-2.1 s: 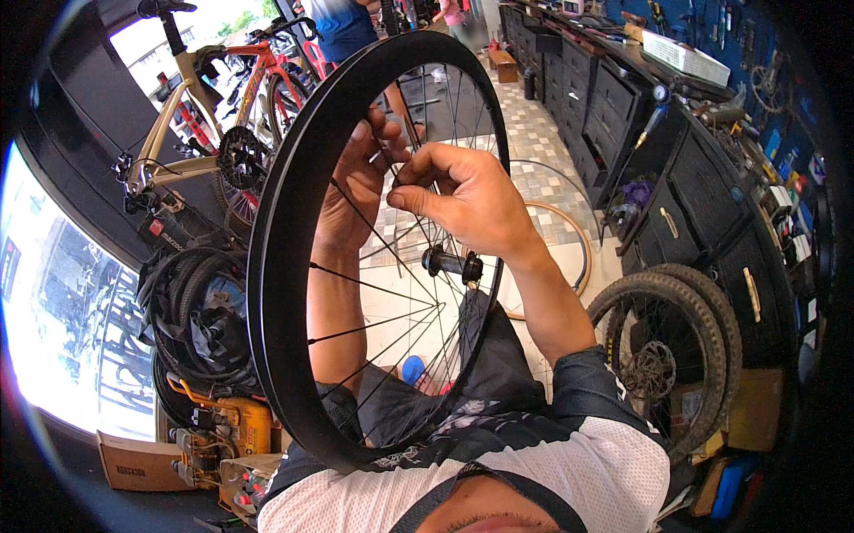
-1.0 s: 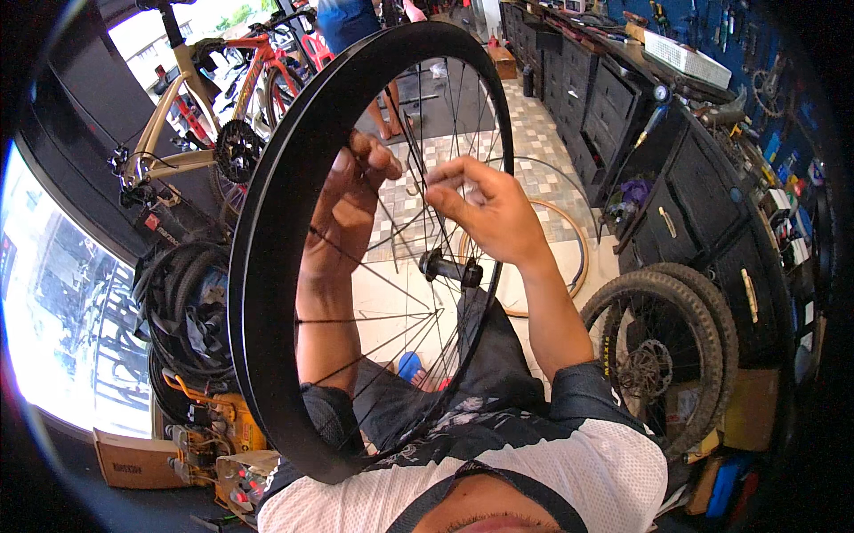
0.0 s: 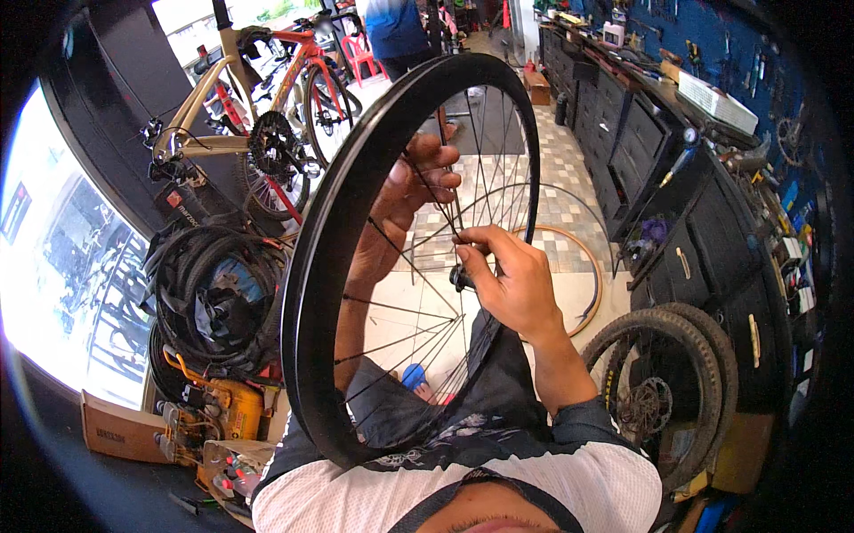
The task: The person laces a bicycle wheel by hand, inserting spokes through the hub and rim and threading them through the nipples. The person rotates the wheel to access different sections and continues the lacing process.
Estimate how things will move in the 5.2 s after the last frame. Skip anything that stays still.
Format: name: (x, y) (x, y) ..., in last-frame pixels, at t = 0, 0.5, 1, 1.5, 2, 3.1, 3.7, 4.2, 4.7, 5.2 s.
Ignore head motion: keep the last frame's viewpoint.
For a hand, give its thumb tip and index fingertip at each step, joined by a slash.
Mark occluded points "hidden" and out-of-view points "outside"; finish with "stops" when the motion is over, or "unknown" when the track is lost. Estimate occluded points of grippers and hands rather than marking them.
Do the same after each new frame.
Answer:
black spoked bicycle wheel: (411, 257) (407, 260) (404, 258) (404, 259) (404, 256) (403, 257) (412, 261) (396, 261) (400, 257) (390, 257)
left hand: (393, 166)/(432, 139) (403, 162)/(430, 144) (400, 158)/(422, 136) (401, 156)/(419, 132) (406, 155)/(404, 128) (397, 142)/(416, 141) (377, 194)/(402, 184) (417, 230)/(438, 226) (394, 202)/(387, 177) (349, 162)/(378, 138)
right hand: (464, 251)/(466, 239) (461, 258)/(464, 246) (458, 250)/(459, 239) (458, 251)/(459, 240) (456, 254)/(460, 242) (453, 251)/(460, 247) (468, 248)/(474, 245) (483, 307)/(486, 284) (500, 305)/(486, 280) (514, 311)/(506, 292)

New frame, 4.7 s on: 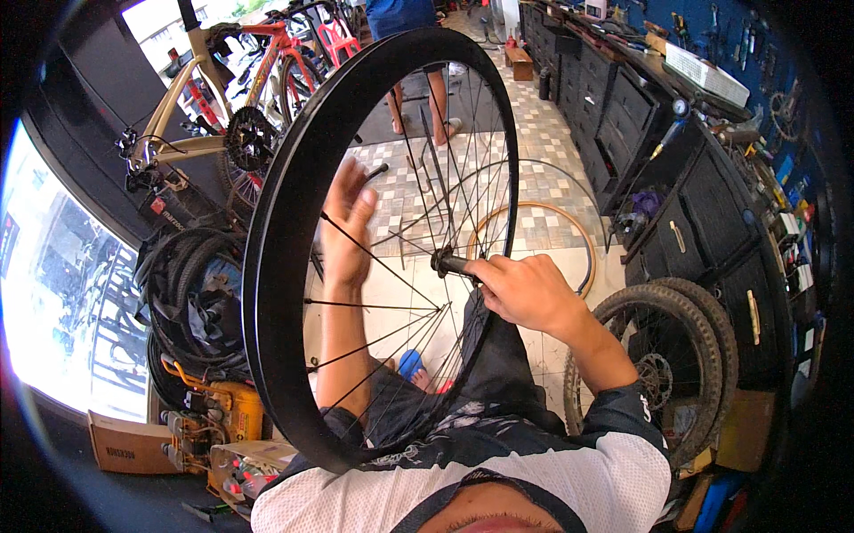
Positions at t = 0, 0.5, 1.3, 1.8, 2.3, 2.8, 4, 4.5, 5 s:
left hand: (370, 191)/(362, 165) (314, 156)/(345, 127) (320, 153)/(348, 126) (330, 147)/(362, 125) (339, 144)/(371, 129) (341, 144)/(376, 130) (340, 149)/(378, 125) (322, 149)/(364, 90) (357, 121)/(398, 101)
right hand: (489, 291)/(473, 266) (505, 297)/(495, 277) (493, 286)/(491, 266) (444, 261)/(443, 238) (442, 259)/(441, 237) (417, 249)/(427, 240) (415, 233)/(404, 222) (449, 176)/(462, 145) (424, 220)/(427, 205)

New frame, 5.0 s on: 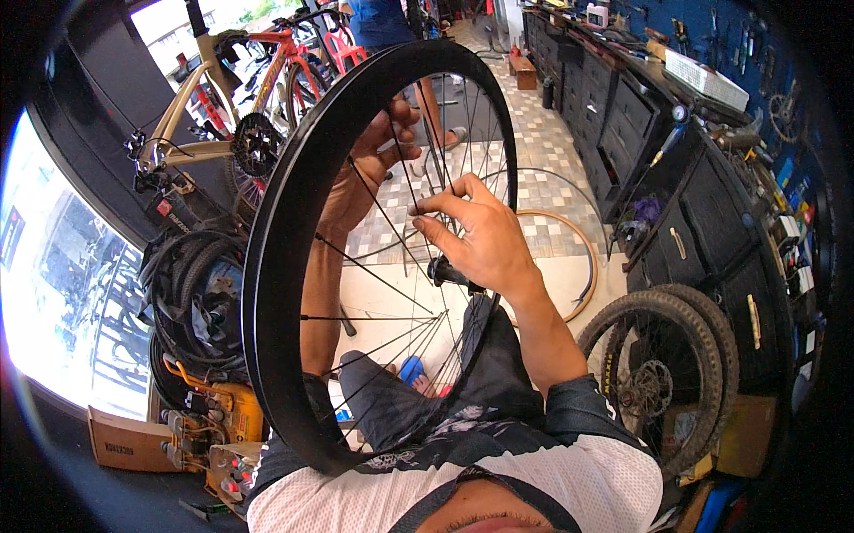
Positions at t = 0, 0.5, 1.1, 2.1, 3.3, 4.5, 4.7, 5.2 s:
left hand: (356, 129)/(396, 110) (380, 122)/(413, 113) (380, 119)/(412, 100) (381, 132)/(398, 114) (380, 136)/(414, 134) (389, 243)/(390, 242) (412, 268)/(410, 264) (410, 265)/(411, 258)
right hand: (421, 224)/(425, 210) (424, 222)/(428, 212) (428, 221)/(434, 211) (399, 220)/(418, 219) (413, 227)/(427, 230) (438, 270)/(454, 257) (448, 298)/(463, 276) (466, 292)/(465, 283)

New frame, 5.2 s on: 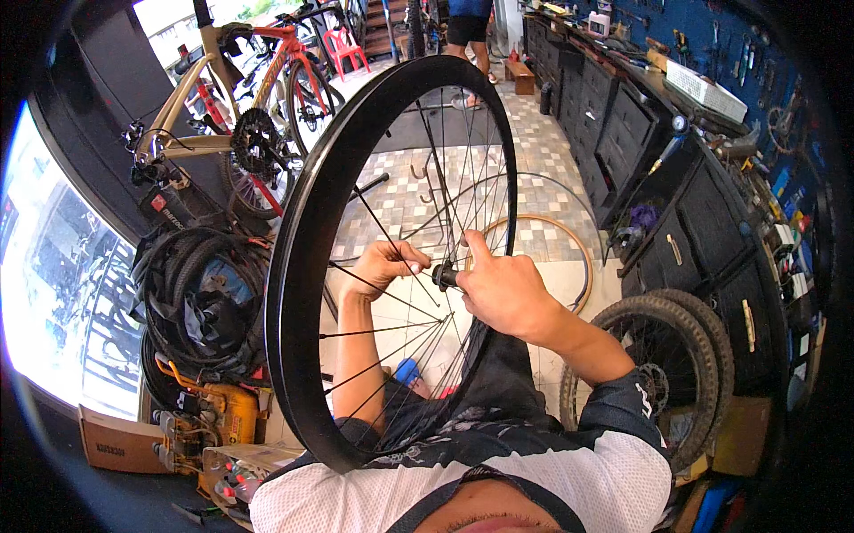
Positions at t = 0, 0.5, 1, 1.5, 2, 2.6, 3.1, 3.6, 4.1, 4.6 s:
left hand: (417, 267)/(417, 260) (359, 157)/(384, 129) (392, 149)/(409, 133) (383, 132)/(400, 125) (367, 137)/(389, 125) (371, 133)/(393, 121) (375, 133)/(398, 122) stops
right hand: (475, 295)/(473, 286) (467, 292)/(469, 283) (472, 289)/(473, 283) (480, 293)/(481, 290) (542, 310)/(542, 302) (447, 245)/(448, 228) (445, 241)/(448, 226) (428, 231)/(438, 221) (421, 229)/(424, 217) (428, 221)/(423, 205)

